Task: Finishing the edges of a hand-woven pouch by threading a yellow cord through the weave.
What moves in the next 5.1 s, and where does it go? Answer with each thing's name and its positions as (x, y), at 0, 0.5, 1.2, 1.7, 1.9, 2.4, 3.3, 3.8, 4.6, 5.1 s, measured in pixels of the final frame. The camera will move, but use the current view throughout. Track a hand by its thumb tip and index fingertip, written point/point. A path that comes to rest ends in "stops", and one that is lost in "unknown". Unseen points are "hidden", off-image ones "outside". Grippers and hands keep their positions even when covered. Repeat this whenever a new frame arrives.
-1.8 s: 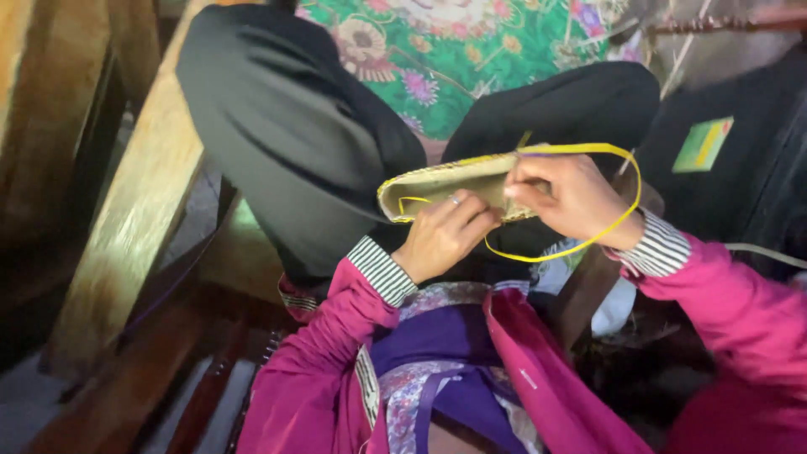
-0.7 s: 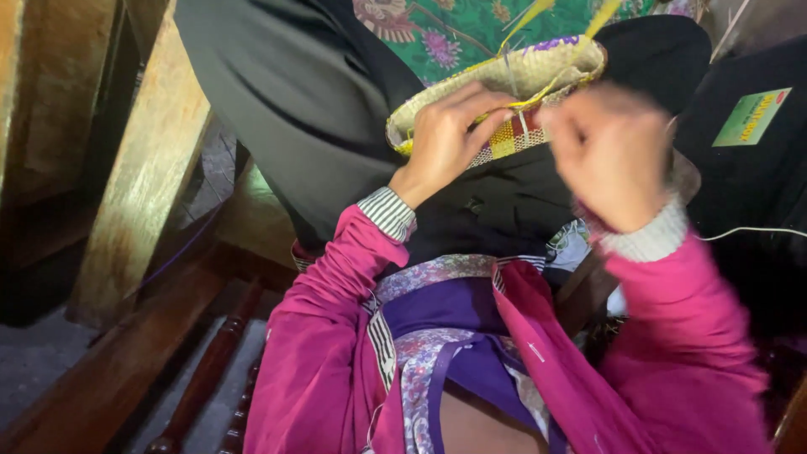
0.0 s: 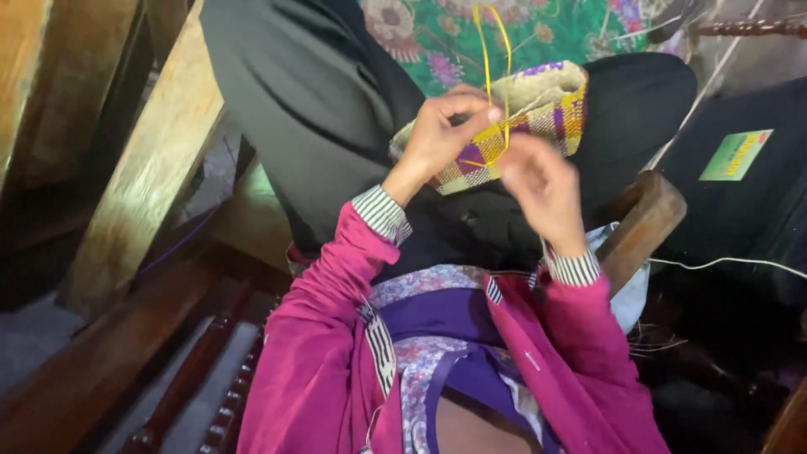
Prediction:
woven checkered pouch: (502, 130) (505, 138) (500, 155) (494, 161) (498, 160) (496, 158) (497, 150) (495, 152) (502, 148) (505, 139)
yellow cord: (506, 82) (489, 188) (495, 210) (505, 212) (505, 214) (500, 214) (502, 208) (499, 233) (511, 259) (511, 258)
metal needle: (480, 80) (436, 49) (481, 244) stops
left hand: (498, 115)/(499, 118) (470, 78)/(480, 92) (494, 104)/(494, 142) (485, 142)/(508, 135) (483, 141)/(511, 119) (493, 141)/(514, 122) (512, 150)/(520, 140) (506, 157)/(516, 145) (508, 172)/(515, 162) (502, 183)/(520, 165)
right hand: (507, 171)/(510, 143) (474, 256)/(473, 259) (491, 148)/(508, 137) (511, 144)/(516, 140) (507, 149)/(512, 140) (505, 147)/(510, 153) (518, 168)/(520, 170) (500, 176)/(518, 175) (513, 171)/(515, 173) (513, 172)/(524, 169)

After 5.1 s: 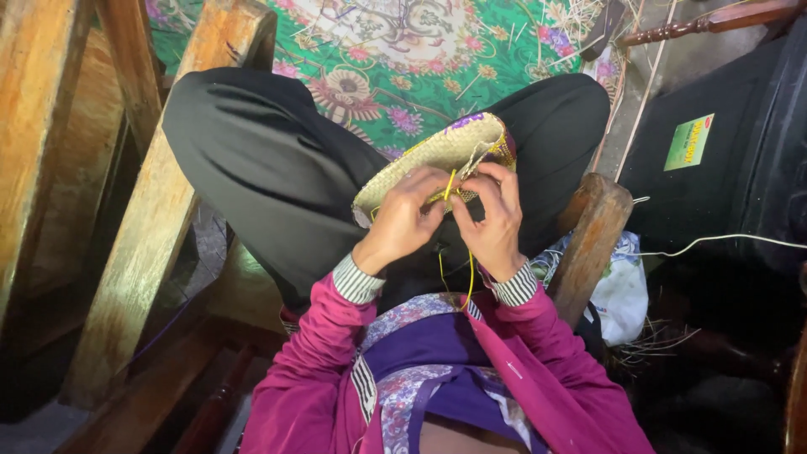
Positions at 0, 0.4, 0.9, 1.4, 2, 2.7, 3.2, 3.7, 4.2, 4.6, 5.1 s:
yellow cord: (472, 271) (468, 281) (463, 267) (473, 279) (462, 284) (465, 274) (456, 277) (458, 275) (452, 270) (445, 268) (461, 229)
left hand: (447, 205)/(456, 186) (456, 181)/(461, 181) (441, 171)/(440, 169) (436, 173)/(435, 167) (434, 171)/(437, 149) (431, 166)/(438, 146) (435, 167)/(443, 155) (429, 161)/(433, 147) (432, 162)/(435, 149) (437, 168)/(439, 157) (437, 153)/(438, 149)
right hand: (455, 193)/(463, 188) (467, 185)/(468, 187) (445, 171)/(448, 172) (443, 187)/(452, 178) (439, 168)/(447, 170) (443, 171)/(443, 173) (439, 163)/(442, 169) (427, 169)/(443, 160) (439, 189)/(438, 194) (441, 164)/(442, 165) (449, 178)/(443, 196)

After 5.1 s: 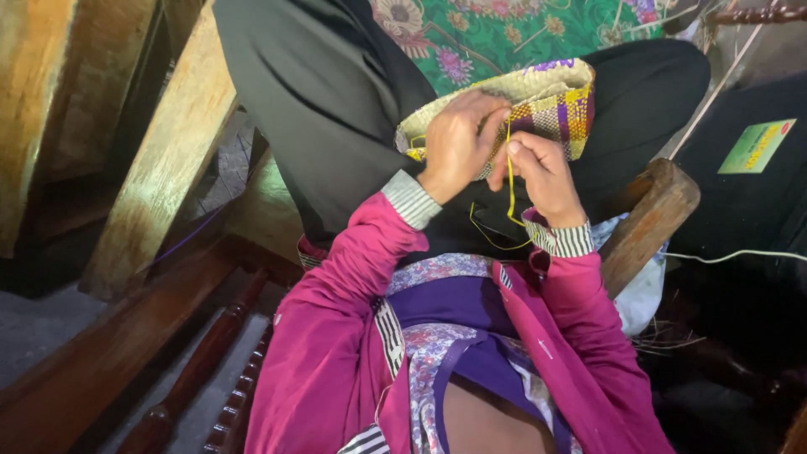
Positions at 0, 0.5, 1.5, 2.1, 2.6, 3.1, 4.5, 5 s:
woven checkered pouch: (507, 113) (506, 119) (501, 123) (501, 119) (503, 117) (517, 117) (530, 125) (520, 152)
yellow cord: (511, 202) (495, 176) (498, 219) (504, 217) (530, 223) (531, 219) (549, 199) (584, 144)
left hand: (507, 113)/(509, 109) (515, 129)/(505, 130) (501, 146)/(506, 138) (511, 136)/(509, 131) (512, 136)/(515, 126) (515, 139)/(516, 136) (546, 177)/(545, 130) (537, 222)/(550, 210)
right hand: (513, 143)/(499, 162) (489, 196)/(478, 222) (515, 137)/(507, 136) (519, 143)/(513, 150) (506, 138)/(526, 138) (533, 132)/(517, 137) (543, 143)/(542, 146) (618, 95)/(605, 104)

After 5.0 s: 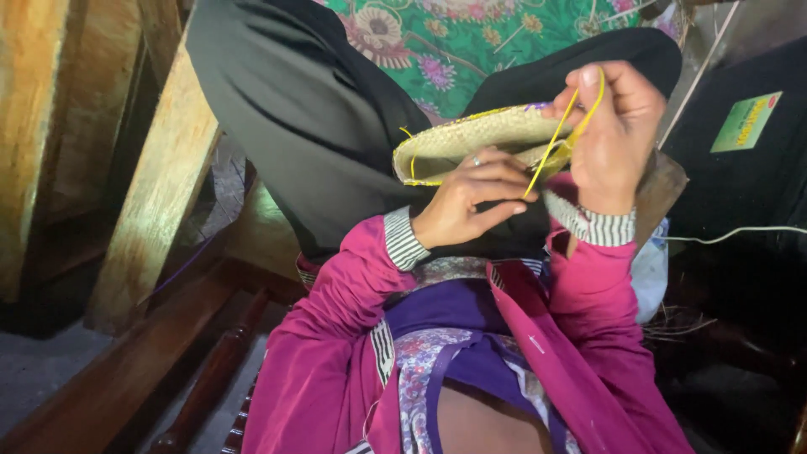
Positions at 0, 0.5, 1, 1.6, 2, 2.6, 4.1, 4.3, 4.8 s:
woven checkered pouch: (485, 145) (466, 142) (471, 153) (464, 147) stops
yellow cord: (561, 126) (511, 180) (520, 209) (491, 165) (473, 179) (454, 236) (464, 161) (465, 174) (513, 159)
metal needle: hidden hidden hidden hidden (484, 169) (503, 118) (501, 110) stops
left hand: (522, 210)/(533, 198) (482, 153)/(485, 131) (485, 155)/(501, 137) (490, 102)/(494, 92) (485, 90)/(488, 99) (478, 125)/(490, 133) (483, 124)/(486, 119) (486, 123)/(485, 121) (492, 122)/(494, 131)
right hand: (589, 72)/(578, 82) (505, 128)/(521, 115) (494, 139)/(526, 120) (486, 159)/(504, 136) (484, 176)/(464, 124) (499, 121)/(495, 110) (503, 116)/(539, 75) (506, 117)/(543, 76) (504, 125)/(503, 104)

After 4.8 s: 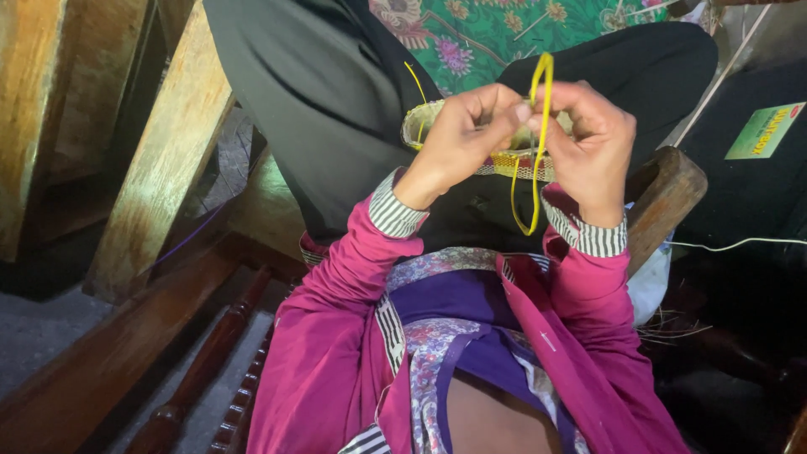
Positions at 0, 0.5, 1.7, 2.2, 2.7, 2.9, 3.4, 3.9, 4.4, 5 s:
woven checkered pouch: (498, 143) (502, 139) (532, 106) (519, 103) (512, 98) (513, 99) (519, 120) (538, 109) (547, 104) (557, 110)
yellow cord: (540, 158) (624, 150) (600, 181) (586, 141) (559, 150) (630, 189) (668, 204) (626, 226) (617, 230) (617, 250)
metal needle: (535, 106) (562, 124) (588, 146) (568, 144) (565, 132) (569, 129) (604, 121) (628, 141) (609, 150) (610, 170)
left hand: (523, 117)/(524, 127) (509, 163)/(509, 153) (528, 159)/(534, 147) (506, 142)/(497, 150) (494, 145)/(490, 127) (486, 154)/(482, 141) (532, 169)/(515, 164) (525, 152)/(527, 148) (505, 136)/(515, 121) (524, 142)/(524, 141)
right hand: (532, 122)/(534, 100) (608, 96)/(624, 89) (648, 144)/(665, 151) (632, 150)/(646, 145) (623, 144)/(646, 139) (630, 128)/(654, 122) (687, 106)/(707, 106) (689, 155)/(690, 142) (661, 142)/(664, 143) (649, 177)/(662, 181)

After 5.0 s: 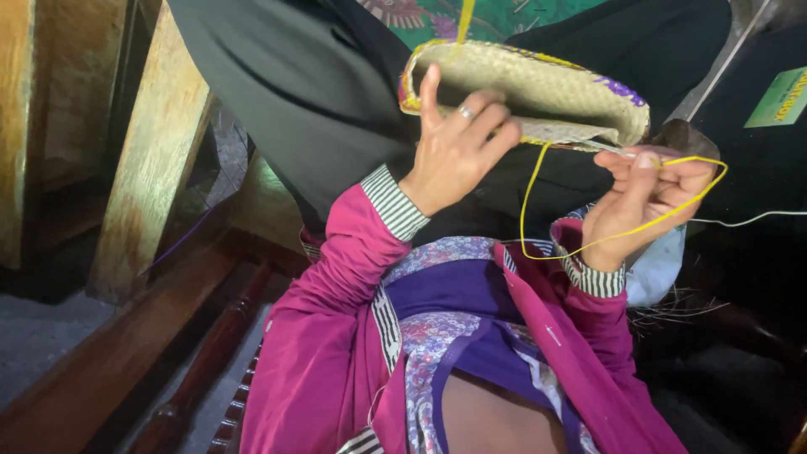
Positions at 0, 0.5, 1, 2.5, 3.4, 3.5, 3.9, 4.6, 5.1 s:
woven checkered pouch: (527, 98) (529, 114) (523, 109) (506, 97) (507, 100) (505, 99) (508, 103) stops
yellow cord: (618, 236) (644, 253) (645, 222) (655, 166) (650, 205) (603, 218) (639, 214) (630, 230) (616, 235)
metal needle: (608, 149) (613, 153) (574, 144) (566, 112) (563, 139) (560, 149) (559, 137) (543, 141) (560, 143)
left hand: (511, 126)/(509, 125) (509, 149)/(514, 144) (508, 148)/(507, 148) (501, 145)/(505, 134) (512, 138)/(506, 134) (513, 137)/(508, 128) (521, 138)/(509, 144) (522, 146)/(513, 147) (522, 144)/(511, 152)
right hand: (651, 155)/(666, 159) (698, 157)/(711, 158) (652, 140)/(664, 152) (602, 93)/(631, 91) (610, 147)/(634, 148) (601, 179)/(627, 172) (605, 132)/(613, 138) (582, 130)/(599, 134) (550, 135)/(578, 142)

